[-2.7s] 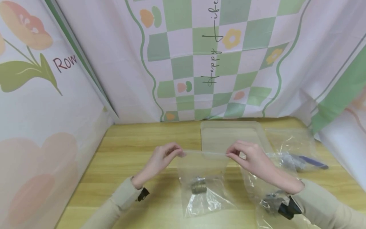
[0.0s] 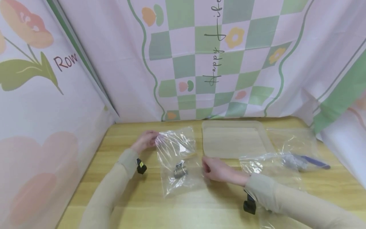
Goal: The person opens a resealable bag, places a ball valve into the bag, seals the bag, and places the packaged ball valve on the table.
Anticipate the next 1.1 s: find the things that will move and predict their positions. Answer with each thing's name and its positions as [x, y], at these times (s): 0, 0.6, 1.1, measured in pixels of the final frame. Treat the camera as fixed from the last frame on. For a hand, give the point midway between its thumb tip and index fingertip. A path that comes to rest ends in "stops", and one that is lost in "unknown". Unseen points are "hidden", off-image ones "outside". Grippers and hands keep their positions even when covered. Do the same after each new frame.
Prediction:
clear resealable bag containing a metal ball valve: [180, 162] [176, 156] [175, 154]
right hand: [213, 173] [207, 170] [204, 168]

